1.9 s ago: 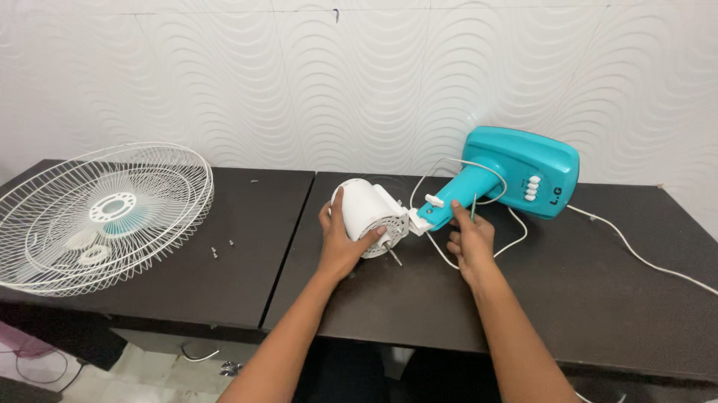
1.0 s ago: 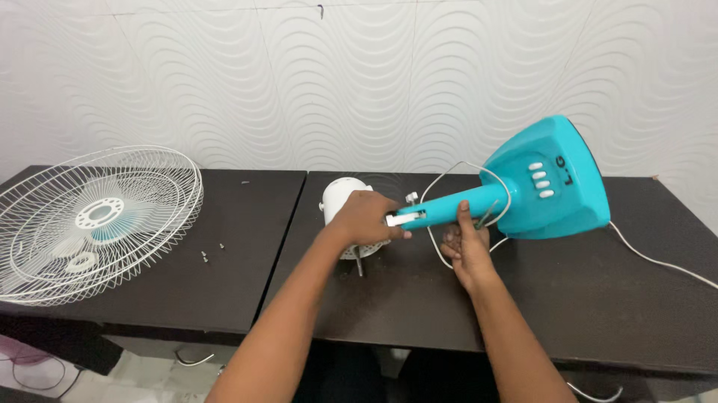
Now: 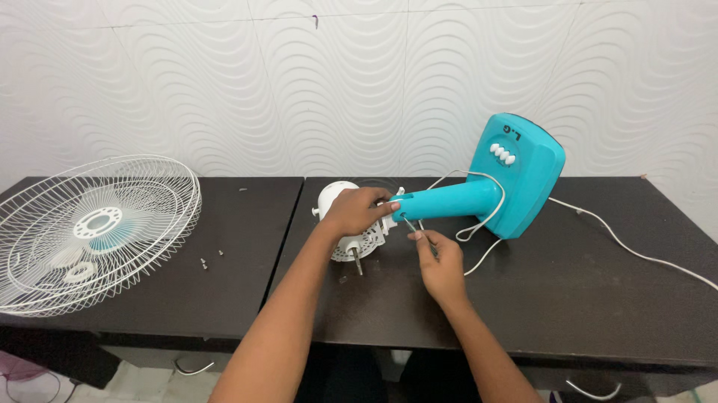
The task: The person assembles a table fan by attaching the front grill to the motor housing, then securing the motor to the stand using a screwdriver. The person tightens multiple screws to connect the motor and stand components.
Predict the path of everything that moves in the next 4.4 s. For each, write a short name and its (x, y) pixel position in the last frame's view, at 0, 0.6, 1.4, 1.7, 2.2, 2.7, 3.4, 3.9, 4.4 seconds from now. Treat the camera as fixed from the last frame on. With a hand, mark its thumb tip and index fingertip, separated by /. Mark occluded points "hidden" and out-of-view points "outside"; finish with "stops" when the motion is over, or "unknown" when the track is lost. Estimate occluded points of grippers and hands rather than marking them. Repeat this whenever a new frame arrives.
turquoise fan stand with white cord: (498, 188) (496, 188) (495, 187) (489, 185) (480, 179) stops
green-handled screwdriver: (422, 236) (419, 231) (417, 229) (410, 222) (414, 218) (409, 212) (407, 212) (408, 215) (409, 219)
right hand: (418, 234)/(411, 236) (417, 230)/(413, 233) (416, 227)/(411, 231) (407, 231)/(414, 231) (412, 219)/(414, 219) (423, 230)/(421, 222) (416, 214)/(429, 224) (414, 218)/(423, 223) (413, 219)/(424, 232)

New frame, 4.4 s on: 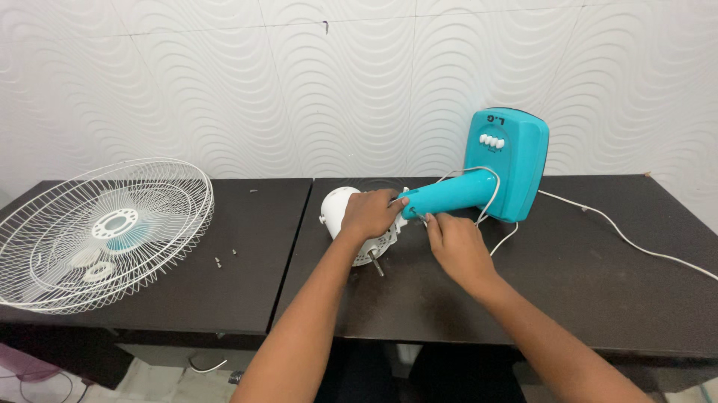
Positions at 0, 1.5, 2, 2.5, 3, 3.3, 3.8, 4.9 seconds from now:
right hand: (426, 217)/(437, 231) (429, 219)/(436, 236) (425, 220)/(431, 223) (425, 221)/(429, 218) (425, 224)/(426, 216) (424, 210)/(433, 216) (427, 201)/(429, 201) (422, 208)/(430, 205)

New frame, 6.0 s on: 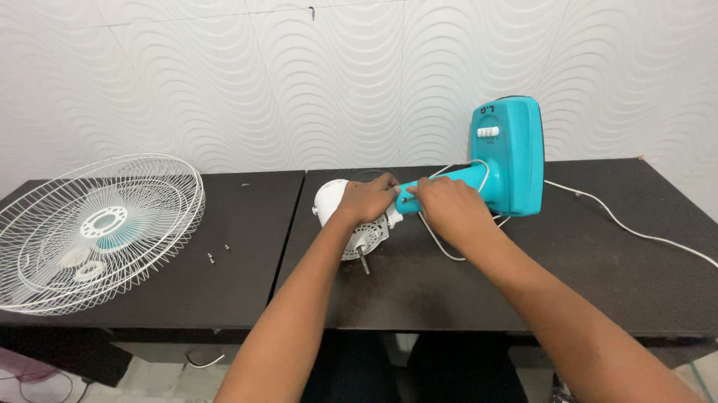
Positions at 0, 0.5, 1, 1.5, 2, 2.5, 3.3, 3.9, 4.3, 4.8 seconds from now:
turquoise fan stand with white cord: (491, 172) (492, 173) (492, 175) (491, 179) (501, 183) (503, 185) (519, 193) (517, 192) (493, 176) (496, 202)
green-handled screwdriver: (412, 199) (409, 198) (371, 252) (382, 273) (438, 233) (447, 225) (439, 230) (435, 228) (457, 224) (452, 225)
long metal bolt: hidden hidden hidden hidden hidden hidden hidden (416, 228) (436, 226) (434, 228)
left hand: (396, 190)/(394, 187) (397, 189)/(395, 188) (398, 187)/(396, 185) (405, 189)/(396, 193) (416, 193)/(395, 196) (418, 196)/(394, 199) (421, 225)/(403, 218) (421, 221)/(404, 208) (415, 185)/(403, 202) (420, 210)/(387, 207)
right hand: (420, 200)/(427, 198) (418, 202)/(410, 188) (371, 288)/(377, 259) (388, 275)/(390, 266) (426, 231)/(430, 227) (442, 226)/(448, 226) (408, 227)/(413, 236) (416, 230)/(414, 241) (442, 234)/(438, 245) (439, 237)/(432, 242)

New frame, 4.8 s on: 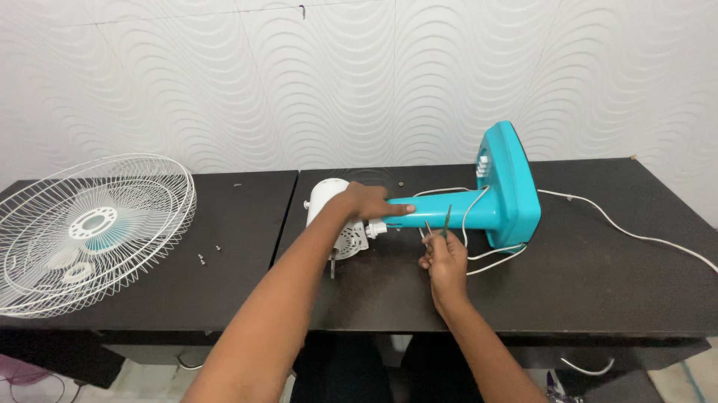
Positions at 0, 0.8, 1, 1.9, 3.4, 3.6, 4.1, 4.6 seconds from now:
turquoise fan stand with white cord: (489, 201) (491, 188) (494, 193) (491, 191) (494, 191) (496, 189) (510, 200) (498, 194)
green-handled screwdriver: (445, 225) (453, 212) (439, 223) (413, 227) (419, 189) (416, 191) (409, 196) (409, 203)
long metal bolt: (427, 227) (436, 209) (421, 223) (386, 227) (235, 251) (237, 249) (243, 244) (243, 244)
left hand: (413, 210)/(381, 207) (397, 230)/(386, 188) (396, 231)/(385, 192) (380, 225)/(379, 209) (236, 256)/(228, 254) (299, 243)/(284, 226) (384, 229)/(376, 210) (368, 232)/(368, 218)
right hand: (433, 236)/(426, 242) (442, 216)/(436, 223) (430, 225)/(429, 232) (398, 230)/(391, 225) (421, 230)/(418, 196) (420, 233)/(415, 198) (423, 237)/(414, 207) (421, 234)/(404, 202)

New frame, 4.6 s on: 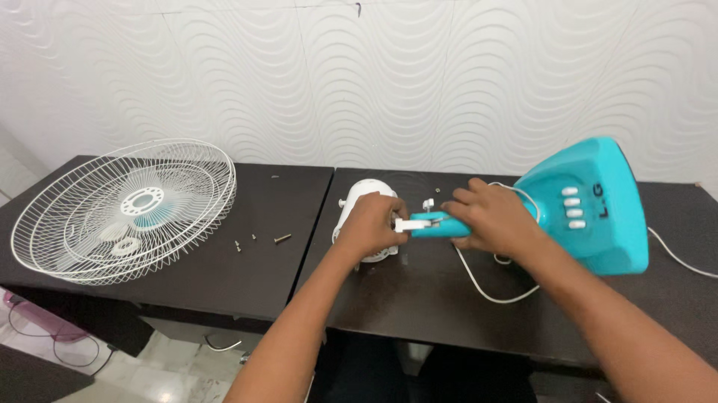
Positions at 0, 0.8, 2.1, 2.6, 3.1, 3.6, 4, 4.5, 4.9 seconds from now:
turquoise fan stand with white cord: (550, 214) (548, 219) (539, 217) (541, 227) (543, 231) (542, 224) stops
green-handled screwdriver: (449, 213) (447, 225) (446, 192) (437, 197) (420, 184) (418, 197) (414, 197) (422, 193) (418, 186)
right hand: (458, 246)/(444, 211) (454, 248)/(438, 211) (427, 205)/(439, 207) (425, 210)/(415, 209) (416, 194)/(426, 190) (433, 214)/(428, 205) (410, 205)/(417, 203) (438, 211)/(413, 214) (416, 211)/(442, 194)

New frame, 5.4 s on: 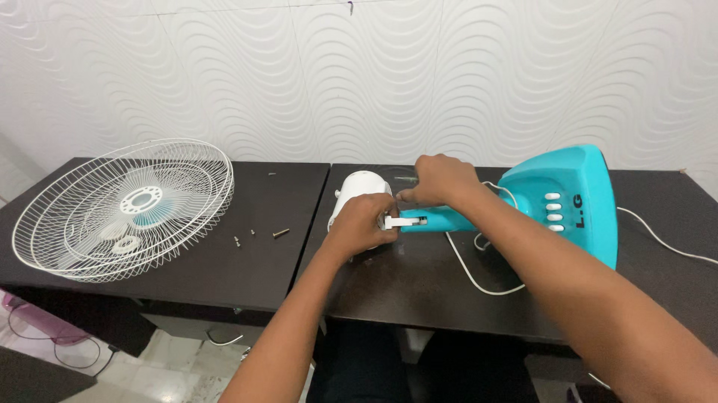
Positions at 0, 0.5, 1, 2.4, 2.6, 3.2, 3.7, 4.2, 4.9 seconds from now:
turquoise fan stand with white cord: (531, 207) (528, 205) (529, 192) (549, 221) (553, 223) (569, 235) (555, 235) (562, 236) (562, 236)
white fan motor housing: (360, 203) (358, 200) (358, 205) (357, 206) (358, 206) (362, 213) (359, 212) (352, 215) (362, 219)
green-handled screwdriver: (408, 178) (404, 179) (416, 170) (444, 170) (430, 189) (444, 211) (419, 216) (394, 232) (417, 252)
left hand: (395, 231)/(391, 219) (392, 229)/(392, 215) (383, 222)/(396, 194) (432, 240)/(419, 208) (433, 242)/(418, 209) (372, 208)/(349, 176) (364, 207)/(332, 186) (343, 209)/(337, 193) (369, 220)/(371, 190)
right hand: (407, 199)/(428, 182) (405, 200)/(416, 187) (415, 188)/(404, 182) (432, 181)/(431, 177) (410, 197)/(428, 197) (465, 258)/(448, 214) (412, 248)/(431, 230) (414, 230)/(392, 215) (428, 243)/(424, 237)

